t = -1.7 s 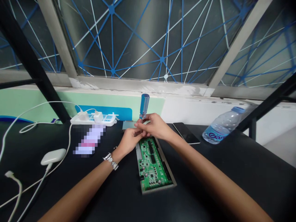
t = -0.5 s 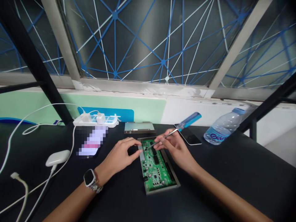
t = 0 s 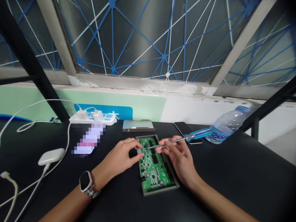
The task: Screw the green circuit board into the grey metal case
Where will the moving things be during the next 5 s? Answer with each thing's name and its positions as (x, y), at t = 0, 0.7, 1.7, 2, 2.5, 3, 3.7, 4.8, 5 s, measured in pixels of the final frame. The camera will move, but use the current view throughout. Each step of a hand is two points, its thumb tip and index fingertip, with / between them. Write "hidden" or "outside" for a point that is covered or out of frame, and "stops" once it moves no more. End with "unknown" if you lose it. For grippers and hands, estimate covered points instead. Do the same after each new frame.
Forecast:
green circuit board: (155, 165) (155, 165) (155, 165) (155, 165) (155, 165) (155, 165) (155, 165) (152, 159) (151, 159)
blue-handled screwdriver: (182, 139) (185, 142) (180, 142) (180, 141) (177, 142) (175, 142) (178, 140) (163, 137) (163, 137)
small silver screw: (142, 150) (144, 149) (137, 140) (116, 146) (116, 147) hidden hidden hidden hidden
left hand: (141, 154)/(142, 151) (142, 151)/(143, 150) (131, 141)/(134, 141) (116, 143)/(117, 145) (115, 147)/(118, 146) (117, 147)/(120, 150) (138, 158)/(141, 141) (147, 190)/(146, 142) (147, 195)/(145, 142)
right hand: (167, 142)/(173, 142) (168, 143)/(174, 143) (169, 141)/(171, 139) (169, 140)/(171, 139) (165, 143)/(168, 142) (164, 144)/(167, 142) (168, 137)/(175, 143) (156, 153)/(162, 157) (153, 151)/(159, 156)

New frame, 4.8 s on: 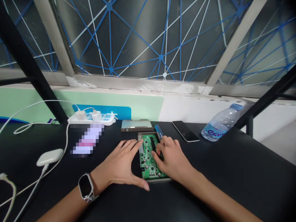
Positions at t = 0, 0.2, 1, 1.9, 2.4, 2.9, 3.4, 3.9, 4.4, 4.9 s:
green circuit board: (151, 157) (150, 157) (143, 150) (143, 149) (150, 144) (146, 147) (151, 150) (150, 142) (148, 150) (145, 152)
grey metal case: (153, 158) (152, 159) (155, 168) stops
left hand: (146, 187)/(145, 141) (147, 191)/(144, 140) (139, 142)/(143, 132) (141, 145)/(141, 131) (135, 137)/(137, 127) (141, 144)/(138, 125) (147, 149)/(145, 133) (137, 144)/(138, 126) (145, 156)/(142, 129) (145, 152)/(139, 128)
right hand: (155, 150)/(160, 155) (152, 150)/(157, 154) (146, 140)/(149, 150) (151, 160)/(146, 142) (165, 146)/(155, 137) (153, 150)/(146, 136) (150, 167)/(145, 135) (157, 153)/(146, 139) (151, 148)/(143, 139) (151, 163)/(139, 141)

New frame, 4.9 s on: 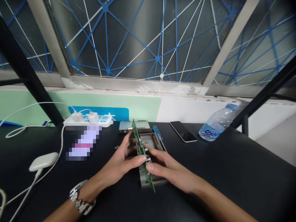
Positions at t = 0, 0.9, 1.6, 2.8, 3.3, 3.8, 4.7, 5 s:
green circuit board: (142, 154) (145, 142) (148, 152) (144, 146) (144, 155) (143, 143) (144, 138) (143, 152)
left hand: (143, 154)/(136, 129) (131, 136)/(134, 144) (138, 148)/(133, 130) (133, 142)/(134, 128) (141, 148)/(138, 131) (130, 137)/(131, 129) (129, 135)/(129, 146) (123, 130)/(131, 142)
right hand: (148, 165)/(136, 143) (157, 145)/(154, 143) (159, 146)/(159, 129) (152, 147)/(143, 148) (146, 172)/(136, 149) (154, 147)/(155, 160) (155, 145)/(156, 148) (160, 146)/(153, 134)

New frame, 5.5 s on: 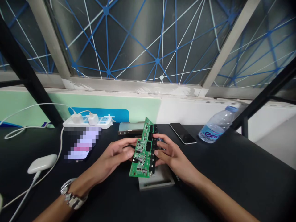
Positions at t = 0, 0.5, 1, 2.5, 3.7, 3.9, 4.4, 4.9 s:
green circuit board: (145, 150) (153, 157) (149, 152) (140, 156) (135, 151) stops
left hand: (134, 151)/(141, 140) (143, 167)/(151, 145) (140, 153)/(145, 140) (137, 151)/(147, 144) (137, 145)/(134, 139) stops
right hand: (154, 151)/(153, 137) (153, 151)/(149, 136) (156, 148)/(153, 135) (139, 200)/(146, 142) (148, 186)/(148, 184) (149, 185)/(148, 185) (149, 186)/(147, 187) (148, 188)/(145, 187)

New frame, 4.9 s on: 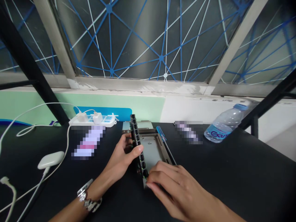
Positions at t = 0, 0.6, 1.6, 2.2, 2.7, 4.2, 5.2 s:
green circuit board: (138, 149) (139, 146) (146, 138) (147, 138) (148, 146) (147, 157) (146, 145)
left hand: (142, 144)/(136, 137) (143, 145)/(137, 136) (151, 155)/(135, 126) (149, 155)/(135, 126) (147, 157)/(143, 131) (145, 158)/(145, 133) (134, 139)/(132, 125)
right hand: (153, 187)/(149, 186) (156, 183)/(152, 184) (155, 162)/(153, 157) (154, 163)/(153, 153) (151, 175)/(153, 149) (152, 165)/(146, 143) (160, 173)/(148, 150)

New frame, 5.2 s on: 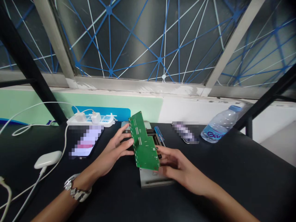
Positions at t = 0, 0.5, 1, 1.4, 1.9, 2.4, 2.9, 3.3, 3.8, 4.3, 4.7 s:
green circuit board: (144, 144) (146, 145) (150, 146) (149, 141) (148, 154) (146, 146) (147, 153) (149, 153) (150, 148) (149, 148) (148, 139)
left hand: (132, 138)/(130, 124) (132, 138)/(129, 124) (131, 145)/(135, 139) (135, 144)/(129, 154) (139, 149)/(142, 151) (134, 142)/(126, 151) (146, 156)/(141, 161) (146, 155)/(144, 157) (141, 144)/(142, 147) (137, 141)/(133, 147) (137, 141)/(133, 146)
right hand: (157, 171)/(145, 149) (157, 159)/(149, 146) (168, 141)/(155, 142) (160, 151)/(166, 156) (148, 169)/(154, 169) (155, 149)/(157, 150) (149, 157)/(152, 161) (150, 156)/(152, 159) (154, 154)/(148, 152) (160, 147)/(162, 156) (158, 149)/(161, 152)

